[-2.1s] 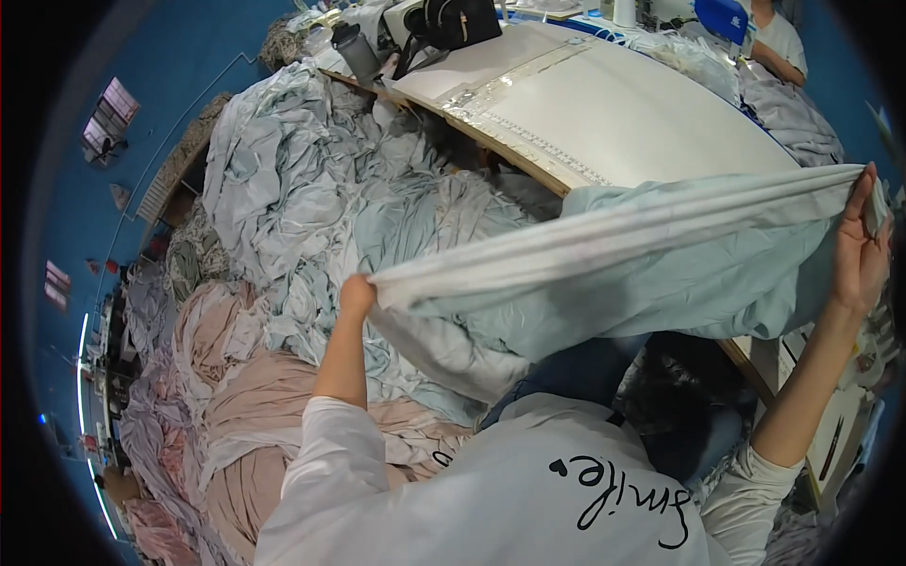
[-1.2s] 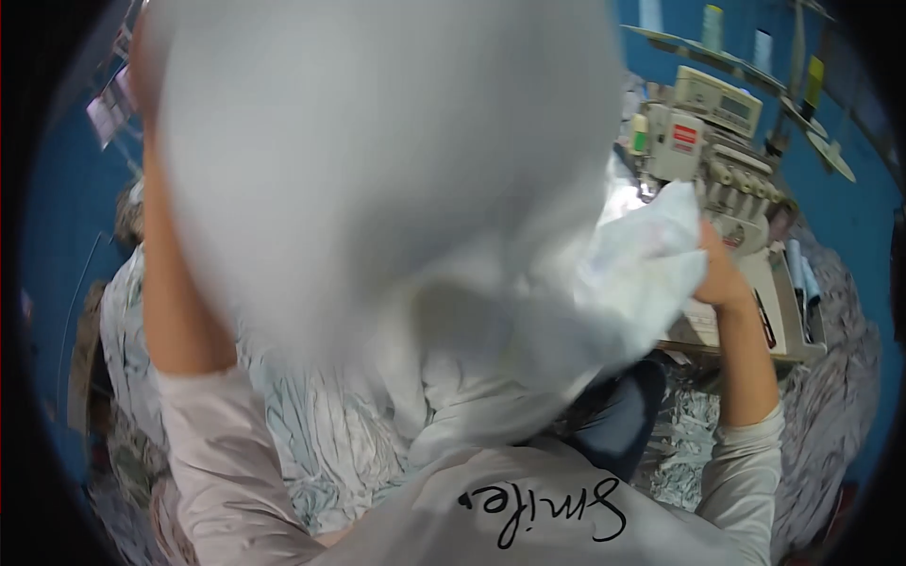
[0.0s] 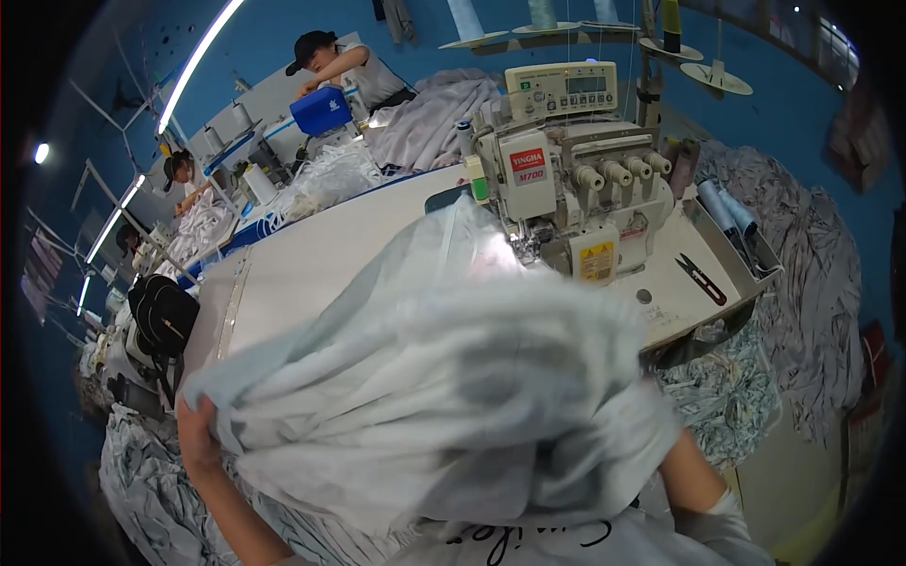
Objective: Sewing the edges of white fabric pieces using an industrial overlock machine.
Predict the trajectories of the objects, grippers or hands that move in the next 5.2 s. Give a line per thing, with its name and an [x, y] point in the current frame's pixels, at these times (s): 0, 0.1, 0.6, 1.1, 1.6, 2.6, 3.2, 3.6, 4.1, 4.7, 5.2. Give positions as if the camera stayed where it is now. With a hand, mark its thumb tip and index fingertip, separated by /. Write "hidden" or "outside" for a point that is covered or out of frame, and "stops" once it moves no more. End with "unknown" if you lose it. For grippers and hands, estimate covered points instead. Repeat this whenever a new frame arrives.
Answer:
large white and pale blue fabric piece: [432, 375] [404, 366] [443, 336] [433, 330] [421, 319] [393, 277] [383, 241] [422, 302] [426, 322] [403, 311] [410, 305]
left hand: [210, 404]/[206, 376] [206, 357]/[207, 340] [353, 422]/[345, 385] [289, 389]/[281, 390] [248, 314]/[237, 321] [188, 137]/[189, 144] [207, 33]/[211, 28] [322, 207]/[318, 207] [261, 316]/[259, 309] [371, 435]/[367, 422] [270, 324]/[275, 342]
right hand: [621, 408]/[625, 393] [581, 465]/[568, 447] [536, 310]/[536, 322] [537, 309]/[537, 320] [535, 313]/[540, 326] [536, 314]/[540, 326] [538, 315]/[534, 316] [538, 317]/[541, 327] [621, 470]/[613, 464] [544, 310]/[544, 325] [539, 311]/[545, 323]

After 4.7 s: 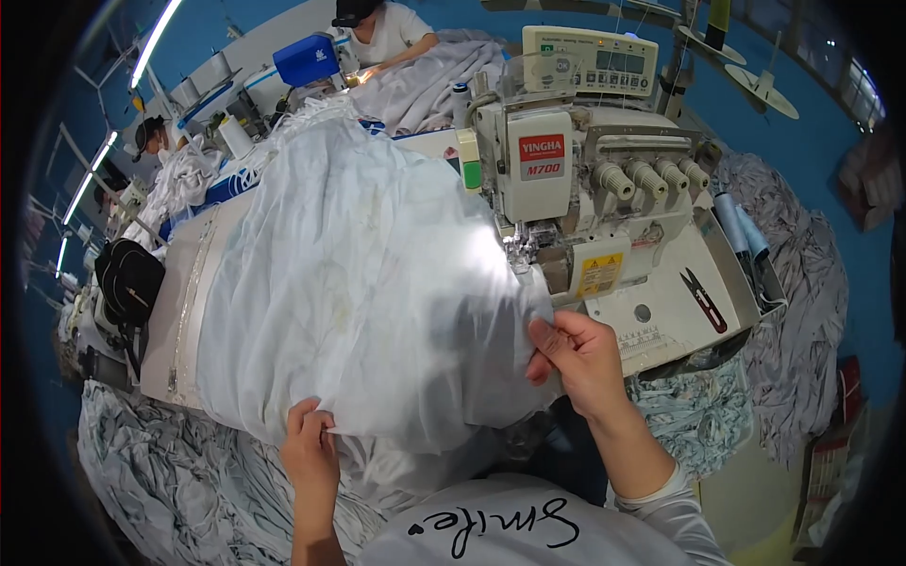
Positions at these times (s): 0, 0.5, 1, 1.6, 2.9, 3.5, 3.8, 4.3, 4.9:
large white and pale blue fabric piece: [368, 304] [374, 306] [392, 296] [352, 273] [379, 294] [380, 278] [375, 259] [353, 219] [370, 271]
left hand: [330, 432]/[325, 419] [216, 316]/[222, 338] [331, 355]/[321, 326] [200, 122]/[202, 110] [331, 332]/[327, 327] [253, 129]/[251, 131] [246, 67]/[242, 71] outside [368, 335]/[363, 310]
right hand: [535, 326]/[531, 340] [529, 325]/[534, 338] [527, 328]/[533, 335] [531, 328]/[529, 338] [530, 330]/[532, 338] [530, 328]/[538, 339] [528, 331]/[546, 343] [528, 331]/[556, 346] [526, 329]/[545, 344]

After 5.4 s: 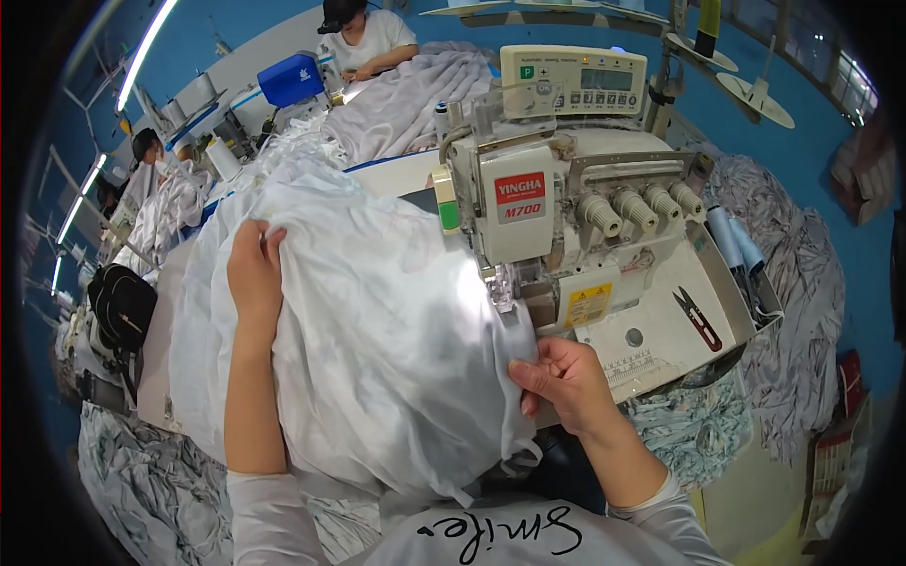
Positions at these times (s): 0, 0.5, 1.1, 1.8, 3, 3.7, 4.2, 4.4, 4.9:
large white and pale blue fabric piece: [361, 325] [346, 315] [332, 317] [331, 303] [315, 324] [306, 336] [314, 332] stops
left hand: [279, 230]/[268, 232] [268, 158]/[258, 150] [477, 371]/[502, 351] [468, 373]/[498, 358] [423, 279]/[432, 270] [405, 359]/[432, 329] [457, 369]/[488, 334] [462, 363]/[482, 334] [466, 360]/[489, 332]
right hand: [514, 365]/[525, 374] [514, 364]/[525, 380] [522, 356]/[521, 361] [517, 362]/[520, 369] [465, 447]/[483, 440] [503, 414]/[508, 397] [536, 370]/[530, 343] [528, 362]/[516, 337] [517, 395]/[515, 392]

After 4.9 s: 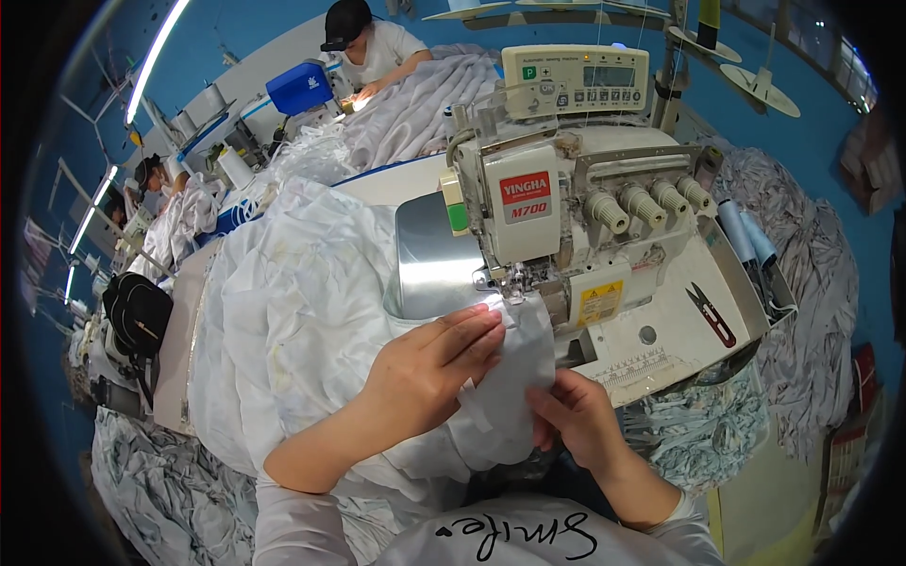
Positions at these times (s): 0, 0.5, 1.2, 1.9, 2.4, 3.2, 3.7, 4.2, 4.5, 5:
large white and pale blue fabric piece: [333, 333] [341, 334] [371, 344] [363, 367] [313, 417] [293, 466] [260, 505] [291, 504] [243, 552] [272, 485]
left hand: [479, 361]/[500, 333] [471, 348]/[492, 318] [417, 211]/[431, 199] [428, 504]/[430, 490] [393, 503]/[379, 502] [274, 537]/[270, 525] [211, 533]/[187, 526] [184, 528]/[187, 517] unknown
right hand: [530, 396]/[529, 392] [531, 394]/[529, 393] [529, 362]/[534, 370] [473, 493]/[475, 478] [345, 419]/[308, 400] [260, 499]/[226, 525] [355, 309]/[287, 319] [421, 423]/[403, 402] [366, 557]/[358, 534] [487, 392]/[461, 384]

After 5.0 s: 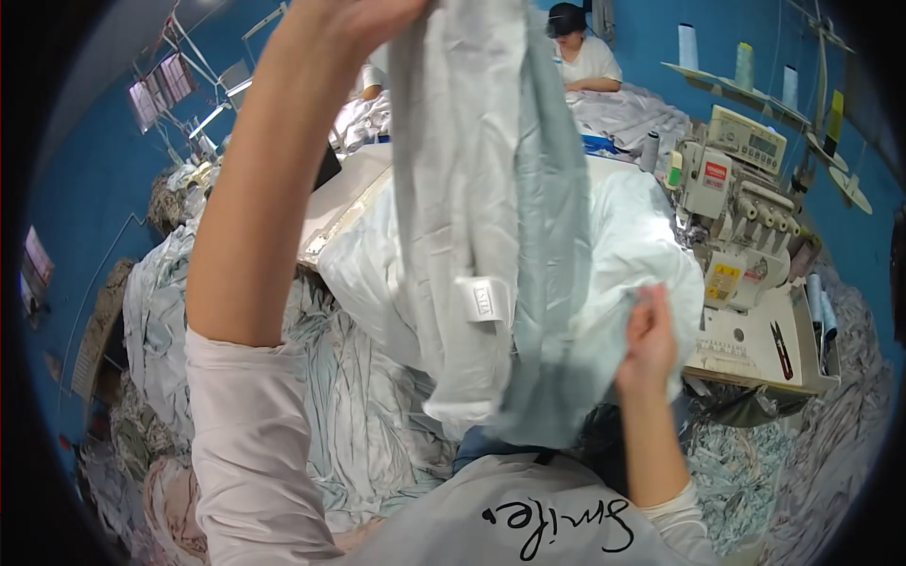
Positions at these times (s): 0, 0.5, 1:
large white and pale blue fabric piece: [510, 255] [535, 260] [581, 320]
left hand: outside outside [402, 353]/[537, 276]
right hand: [650, 293]/[629, 286] [556, 353]/[545, 350] [744, 392]/[741, 392]

